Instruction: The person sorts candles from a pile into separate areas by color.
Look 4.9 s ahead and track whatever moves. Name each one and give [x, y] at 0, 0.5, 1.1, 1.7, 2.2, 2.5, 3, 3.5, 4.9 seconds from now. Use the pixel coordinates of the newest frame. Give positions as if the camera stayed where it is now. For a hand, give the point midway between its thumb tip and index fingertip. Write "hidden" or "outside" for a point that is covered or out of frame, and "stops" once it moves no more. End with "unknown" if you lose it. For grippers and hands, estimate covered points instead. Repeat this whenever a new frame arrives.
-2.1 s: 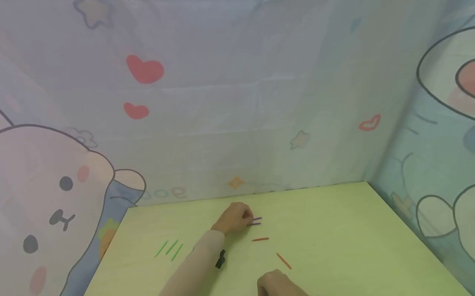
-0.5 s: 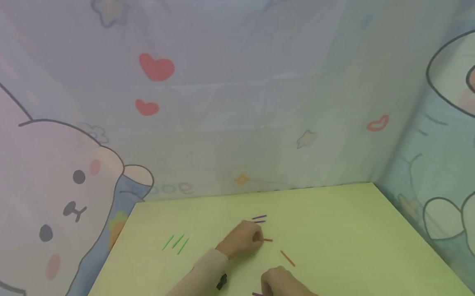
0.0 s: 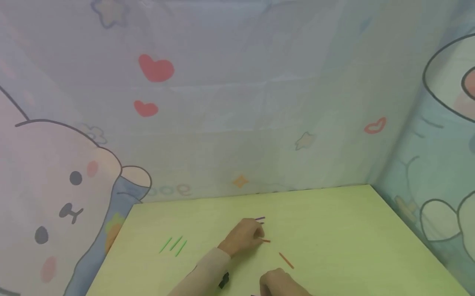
purple candle: [253, 295] outside [275, 260] [271, 209] [260, 204] [257, 208] [257, 220] hidden [259, 220]
red candle: [263, 240] [263, 241] [260, 245] [256, 249] [253, 254] stops
left hand: [260, 233] [258, 236] [254, 240] [250, 243] [247, 247] stops
right hand: [260, 293] [257, 291] [279, 257] [272, 208] [260, 203] [257, 205] [255, 213] unknown

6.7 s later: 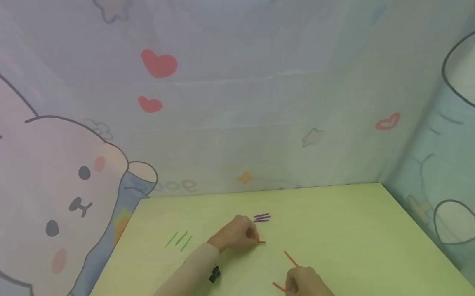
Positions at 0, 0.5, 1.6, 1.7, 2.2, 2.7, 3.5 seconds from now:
red candle: [260, 242] [282, 227] [316, 229] [320, 231] [331, 232] stops
left hand: [254, 236] [276, 222] [309, 221] [312, 222] [324, 224] [327, 226] [325, 220]

